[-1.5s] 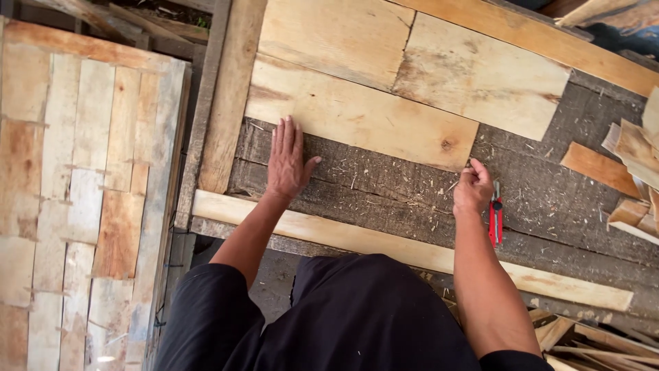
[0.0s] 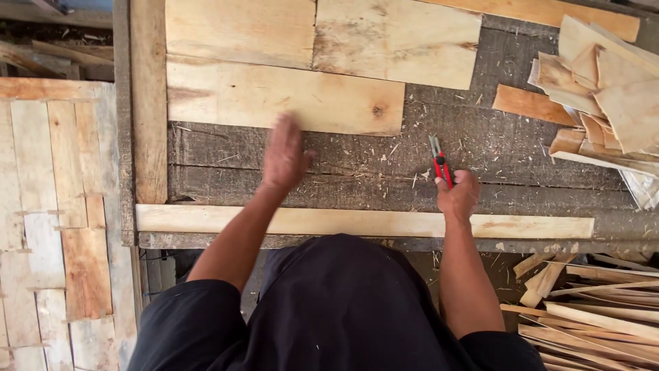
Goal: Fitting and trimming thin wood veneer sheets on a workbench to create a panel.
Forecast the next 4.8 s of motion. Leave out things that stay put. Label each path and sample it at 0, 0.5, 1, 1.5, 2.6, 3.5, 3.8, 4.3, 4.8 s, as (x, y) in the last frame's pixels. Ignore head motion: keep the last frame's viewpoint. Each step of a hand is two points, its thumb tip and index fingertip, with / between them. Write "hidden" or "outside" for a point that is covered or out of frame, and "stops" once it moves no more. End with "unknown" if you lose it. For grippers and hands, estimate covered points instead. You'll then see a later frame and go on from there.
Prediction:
red utility knife: (442, 168) (423, 157) (405, 155) (404, 149) (401, 133) (418, 166) (469, 161) (492, 166) (526, 168)
left hand: (315, 151)/(295, 119) (385, 161)/(386, 124) (376, 151)/(384, 126) (373, 148)/(385, 125) (367, 148)/(381, 125) (368, 148)/(380, 122) (390, 166)/(393, 135) (380, 216)/(384, 187) (354, 215)/(338, 188)
right hand: (438, 179)/(456, 175) (412, 167)/(423, 148) (392, 172)/(405, 142) (385, 171)/(400, 141) (383, 157)/(397, 125) (401, 174)/(415, 149) (449, 165)/(452, 166) (489, 159)/(491, 162) (610, 121)/(597, 124)

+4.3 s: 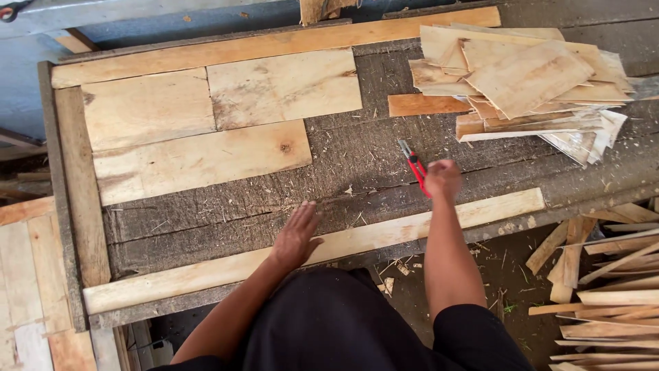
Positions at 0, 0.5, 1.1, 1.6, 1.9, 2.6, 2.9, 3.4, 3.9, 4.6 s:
red utility knife: (417, 170) (440, 161) stops
short pale veneer sheet with reddish streak: (530, 77) (530, 77) (530, 77) (355, 105) (246, 203) (221, 212) (219, 212) (212, 207) (222, 205) (220, 204)
left hand: (325, 242)/(323, 214) (300, 247)/(278, 224) (295, 249)/(271, 227) (286, 217)/(273, 206) (234, 215)/(236, 213) (216, 231)/(222, 237) (218, 232)/(222, 240) (214, 233)/(220, 242) (183, 247)/(171, 240) (172, 244)/(159, 238)
right hand: (431, 165)/(436, 167) (541, 99)/(530, 105) (557, 108)/(541, 102) (400, 182)/(397, 179) (334, 185)/(331, 186) (293, 187)/(295, 185) (292, 186)/(294, 182) (289, 191)/(293, 173) (299, 184)/(302, 173) (297, 185)/(300, 179)

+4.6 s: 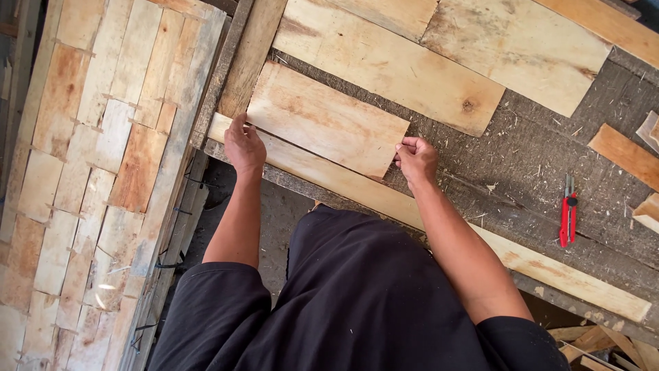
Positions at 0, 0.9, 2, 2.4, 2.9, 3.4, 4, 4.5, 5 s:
left hand: (252, 128)/(245, 115) (253, 125)/(246, 116) (302, 132)/(265, 101) (302, 132)/(265, 99) (307, 132)/(267, 100) (370, 158)/(369, 126) (368, 156)/(367, 124) (367, 159)/(367, 127) (374, 164)/(368, 124)

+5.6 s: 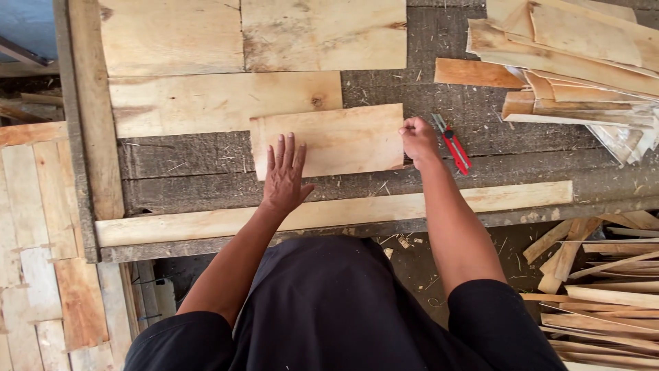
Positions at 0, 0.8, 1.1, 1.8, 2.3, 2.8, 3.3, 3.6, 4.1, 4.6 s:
red utility knife: (454, 147) (459, 132) (429, 128) (410, 116) (402, 123) (410, 149) (404, 116) (402, 120) (405, 132) (418, 139)
left hand: (315, 187)/(302, 141) (382, 155)/(399, 134) (384, 156)/(398, 131) (380, 150)/(387, 128) (381, 149)/(387, 127) (381, 151)/(387, 127) (378, 151)/(387, 125) (379, 153)/(388, 124) (377, 152)/(385, 125) (376, 155)/(383, 126)
right hand: (399, 128)/(401, 126) (455, 143)/(464, 135) (426, 139)/(431, 129) (406, 133)/(410, 107) (405, 137)/(404, 116) (415, 166)/(411, 141) (407, 133)/(408, 108) (406, 134)/(404, 112) (410, 150)/(405, 129) (419, 159)/(413, 131)

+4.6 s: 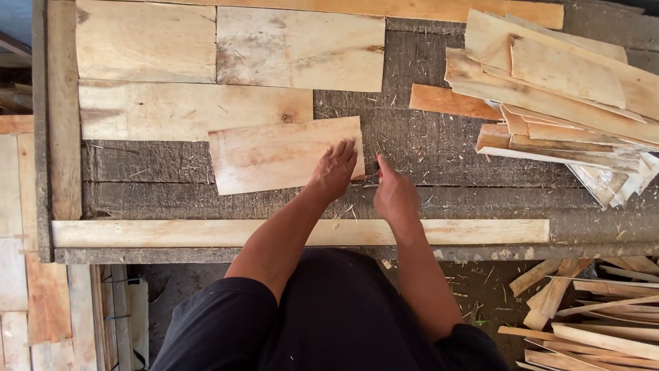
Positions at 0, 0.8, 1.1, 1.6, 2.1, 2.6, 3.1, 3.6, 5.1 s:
red utility knife: (379, 165) (369, 161) (380, 187) (368, 143) (372, 183) (372, 188) (372, 193) (389, 196) (409, 165)
short pale veneer sheet with reddish streak: (286, 155) (288, 154) (289, 154) (289, 154) (289, 155) (287, 154) (285, 155) (286, 156) (238, 146)
left hand: (346, 177)/(354, 148) (345, 176)/(355, 149) (348, 176)/(355, 148) (347, 177)/(356, 148) (349, 176)/(355, 148) (360, 179)/(354, 146) (361, 177)/(354, 150) (354, 179)/(352, 154) (167, 200)/(173, 190)
right hand: (381, 186)/(377, 156) (373, 177)/(372, 153) (385, 195)/(379, 171) (371, 162)/(372, 137) (376, 204)/(376, 177) (376, 208)/(379, 181) (374, 220)/(374, 191) (386, 206)/(394, 180) (409, 171)/(415, 164)

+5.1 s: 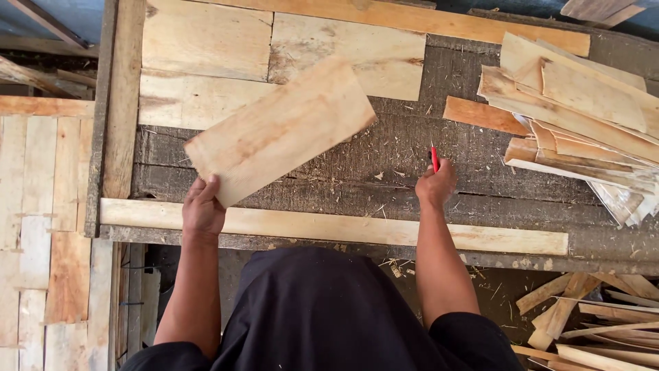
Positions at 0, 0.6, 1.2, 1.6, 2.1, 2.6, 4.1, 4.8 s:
short pale veneer sheet with reddish streak: (280, 131) (319, 101) (295, 157) (272, 171) (242, 173) (239, 172) (230, 173) (231, 174)
left hand: (213, 175)/(218, 167) (295, 200)/(295, 186) (210, 154)/(210, 141) (199, 188)/(193, 182) (160, 188)/(161, 183) (164, 186)/(162, 182) (162, 189)/(156, 186) (162, 189)/(155, 185)
right hand: (431, 166)/(437, 161) (317, 186)/(324, 164) (362, 172)/(353, 151) (338, 167)/(335, 155) (309, 168)/(310, 164) (303, 168)/(304, 164) (301, 181)/(309, 172) (307, 176)/(312, 171)

